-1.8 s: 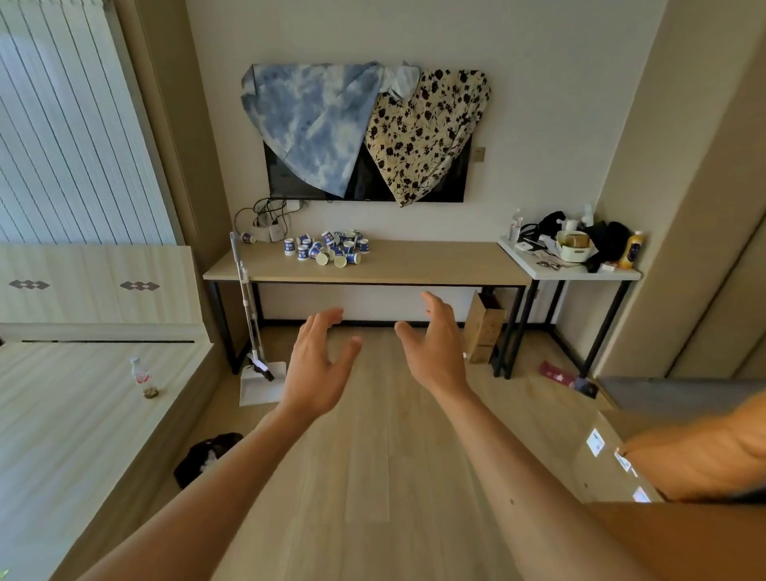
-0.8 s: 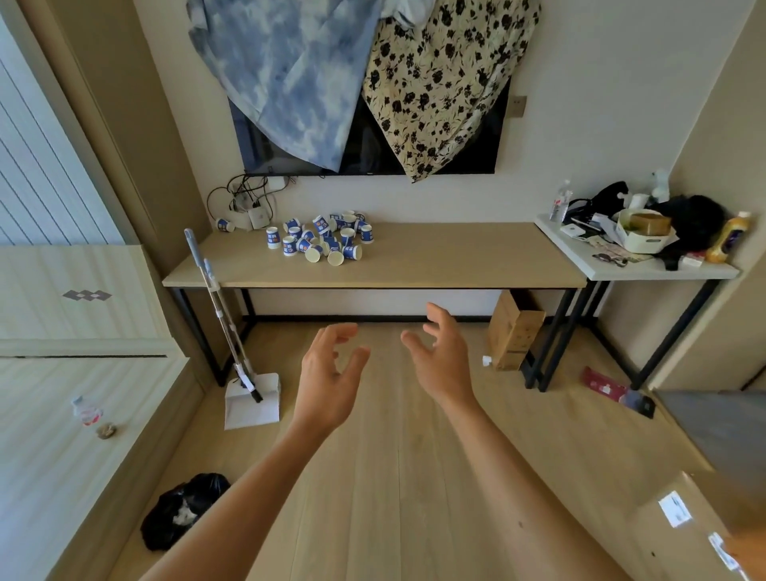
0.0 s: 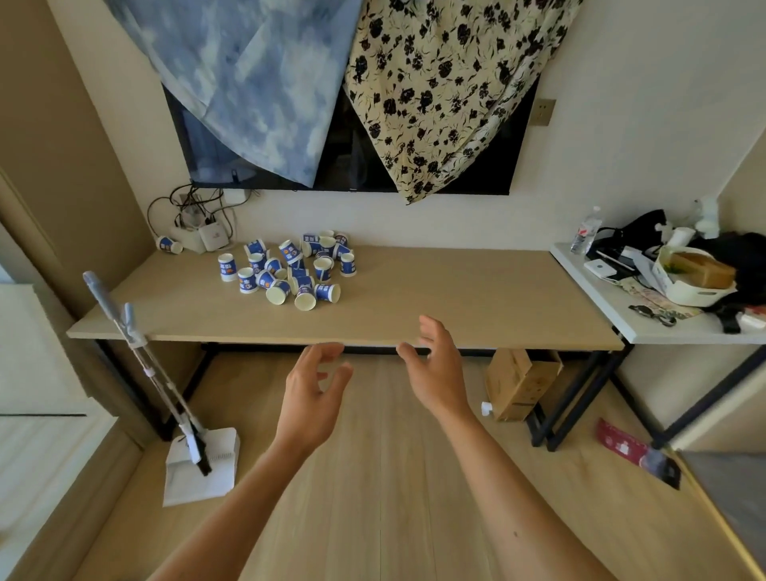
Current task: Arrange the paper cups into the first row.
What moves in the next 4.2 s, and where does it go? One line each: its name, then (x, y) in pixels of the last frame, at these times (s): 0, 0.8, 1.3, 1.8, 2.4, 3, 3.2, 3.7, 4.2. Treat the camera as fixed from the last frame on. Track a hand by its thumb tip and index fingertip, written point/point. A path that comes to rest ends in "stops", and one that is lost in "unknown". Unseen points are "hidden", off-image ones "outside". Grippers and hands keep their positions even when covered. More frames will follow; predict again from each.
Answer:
blue and white paper cup: (327, 292) (327, 292) (327, 292) (331, 292) (333, 306) (336, 293) (336, 292) (352, 279) (409, 261)
blue and white paper cup: (347, 264) (347, 264) (347, 264) (347, 264) (347, 264) (344, 265) (346, 270) (377, 267) (438, 252)
left hand: (347, 363)/(347, 349) (352, 264)/(352, 261) (347, 249)/(345, 247) (330, 285)/(331, 269) (329, 299)/(334, 283) (340, 286)/(329, 274) (340, 284)/(328, 273) (358, 271)/(347, 262) (417, 255)/(408, 245)
right hand: (402, 340)/(421, 315) (373, 271)/(381, 261) (361, 257)/(366, 249) (353, 250)/(360, 246) (353, 265)/(357, 261) (348, 265)/(339, 250) (349, 269)/(344, 259) (376, 265)/(382, 259) (437, 245)/(436, 248)

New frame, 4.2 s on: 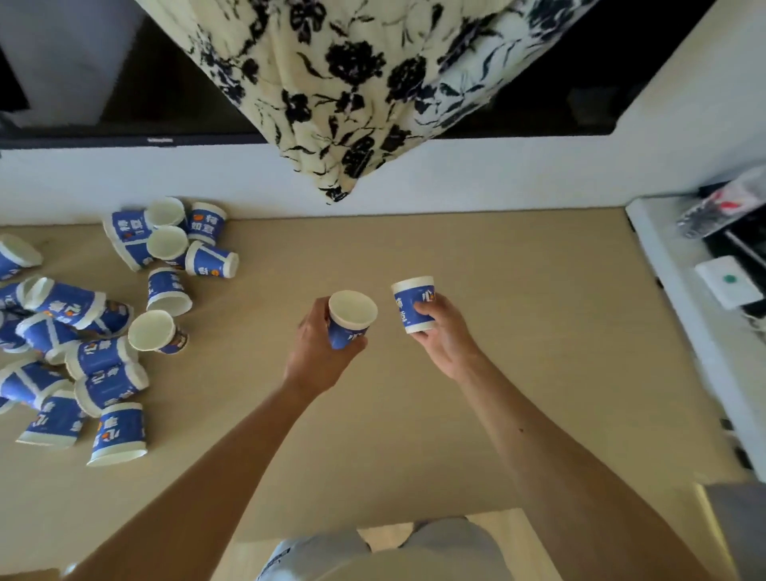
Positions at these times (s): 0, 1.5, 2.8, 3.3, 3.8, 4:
blue and white paper cup: (349, 319) (452, 264) (511, 230) (514, 212) stops
blue and white paper cup: (415, 304) (476, 207) stops
left hand: (365, 341)/(343, 306) (471, 277)/(451, 246) (495, 258)/(470, 232) (477, 262)/(458, 240) (467, 264)/(449, 244) (454, 266)/(435, 246)
right hand: (413, 309)/(410, 297) (468, 218)/(487, 200) (503, 244)/(520, 221) (506, 224)/(523, 208) (505, 232)/(529, 208) (502, 257)/(527, 240)

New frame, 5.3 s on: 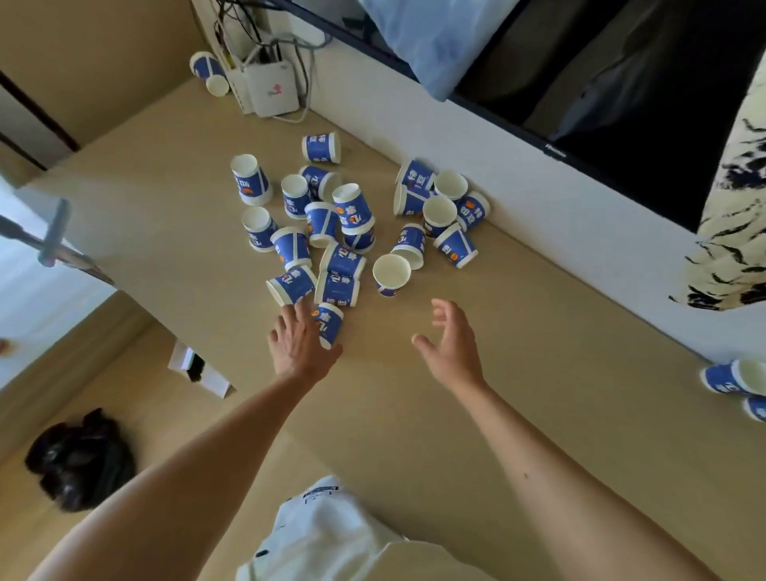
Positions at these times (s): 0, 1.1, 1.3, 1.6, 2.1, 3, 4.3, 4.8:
blue and white paper cup: (326, 325) (356, 323) (399, 323) (488, 356) (663, 454) (753, 465) outside outside
blue and white paper cup: (391, 274) (420, 310) (474, 342) (571, 399) outside outside outside outside
left hand: (343, 349)/(305, 308) (371, 343)/(347, 303) (411, 344)/(399, 305) (497, 386)/(501, 331) (695, 497)/(705, 438) outside outside outside
right hand: (415, 339)/(433, 305) (404, 324)/(431, 294) (456, 349)/(492, 327) (550, 402)/(602, 387) (757, 518)/outside outside outside outside

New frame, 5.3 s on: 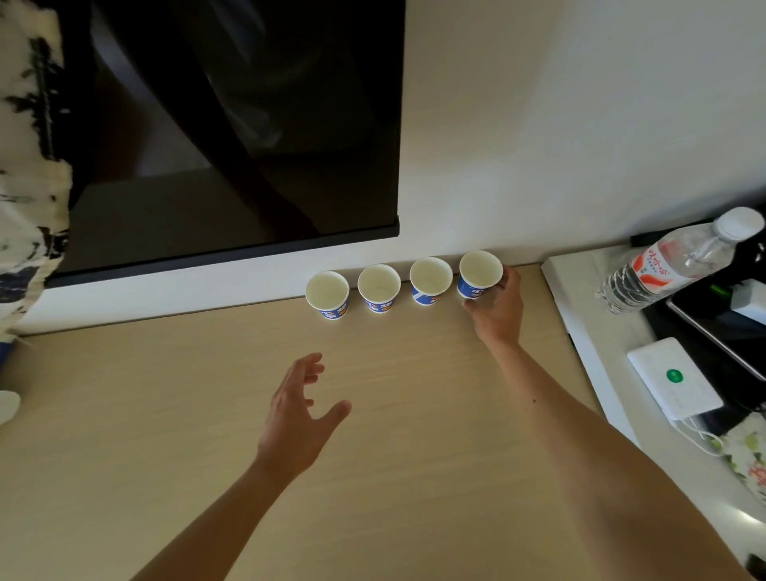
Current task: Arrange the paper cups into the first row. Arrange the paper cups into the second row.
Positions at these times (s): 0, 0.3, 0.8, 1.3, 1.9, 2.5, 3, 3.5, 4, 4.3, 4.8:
blue and white paper cup: outside outside outside outside outside outside outside (15, 580) (118, 530) (189, 525) (468, 394)
blue and white paper cup: outside outside outside outside outside outside outside outside outside (86, 536) (319, 434)
left hand: (348, 403)/(321, 357) (314, 416)/(283, 369) (64, 531)/(14, 494) outside outside outside outside outside outside (104, 556)/(79, 436) (340, 461)/(311, 376)
right hand: (465, 301)/(496, 273) (442, 377)/(473, 347) (151, 487)/(173, 427) (30, 580)/(33, 519) outside outside outside outside outside/(65, 523) outside/(169, 487) (445, 414)/(473, 381)

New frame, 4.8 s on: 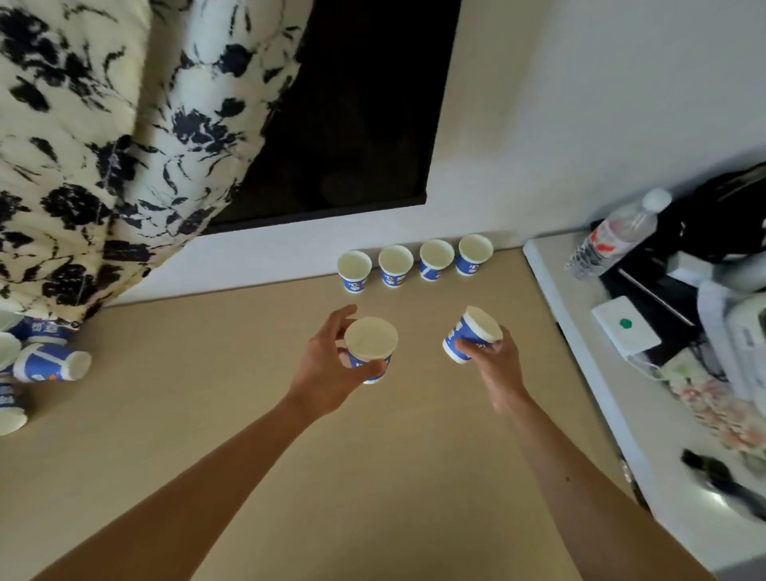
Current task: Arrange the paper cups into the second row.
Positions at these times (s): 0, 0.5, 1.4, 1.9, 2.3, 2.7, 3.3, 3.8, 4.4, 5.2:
blue and white paper cup: (472, 334) (513, 272) (511, 249) stops
blue and white paper cup: (370, 346) (398, 323) (369, 332) (359, 332) (357, 328) (360, 308) stops
left hand: (385, 366)/(359, 310) (414, 341)/(398, 299) (384, 349)/(366, 309) (377, 346)/(352, 309) (361, 353)/(324, 304) (323, 374)/(296, 339) (299, 380)/(273, 351) (221, 396)/(198, 375) outside outside
right hand: (456, 344)/(475, 326) (495, 283)/(519, 267) (500, 275)/(523, 253) (367, 374)/(376, 325) (347, 348)/(361, 319) (350, 323)/(364, 305) (352, 319)/(368, 297) (321, 392)/(335, 355) (111, 461)/(112, 417) (72, 500)/(64, 456)

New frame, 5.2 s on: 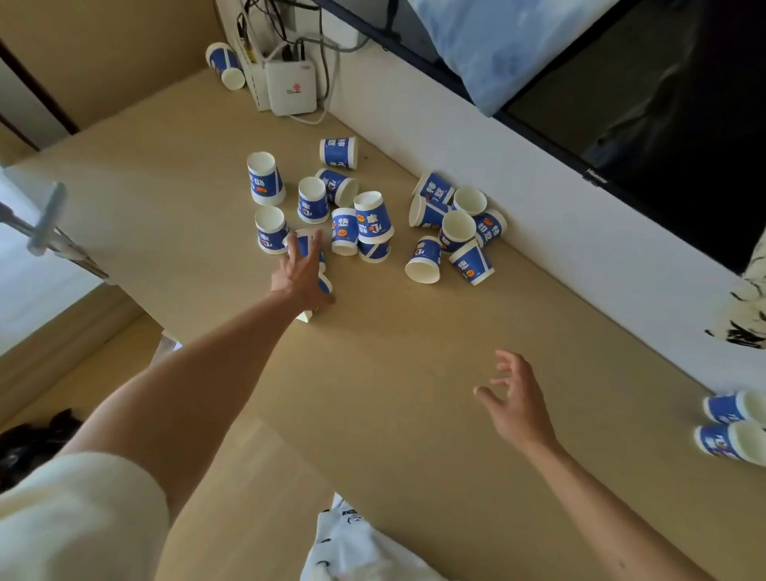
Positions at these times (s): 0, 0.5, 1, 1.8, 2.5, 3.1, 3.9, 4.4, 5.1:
blue and white paper cup: (315, 297) (335, 320) (373, 355) (409, 413) (615, 476) outside outside outside outside
blue and white paper cup: (306, 248) (327, 264) (349, 276) (394, 297) (549, 421) (688, 506) (705, 511) (712, 507) outside
left hand: (333, 304)/(320, 233) (348, 322)/(345, 274) (390, 332)/(371, 300) (396, 319)/(377, 296) (556, 461)/(542, 417) (704, 556)/(695, 505) (732, 558)/(728, 509) (739, 555)/(734, 506) outside
right hand: (479, 390)/(495, 355) (450, 404)/(468, 368) (417, 404)/(426, 362) (435, 420)/(413, 387) (591, 496)/(624, 475) (760, 533)/outside (763, 483)/outside (753, 490)/outside outside

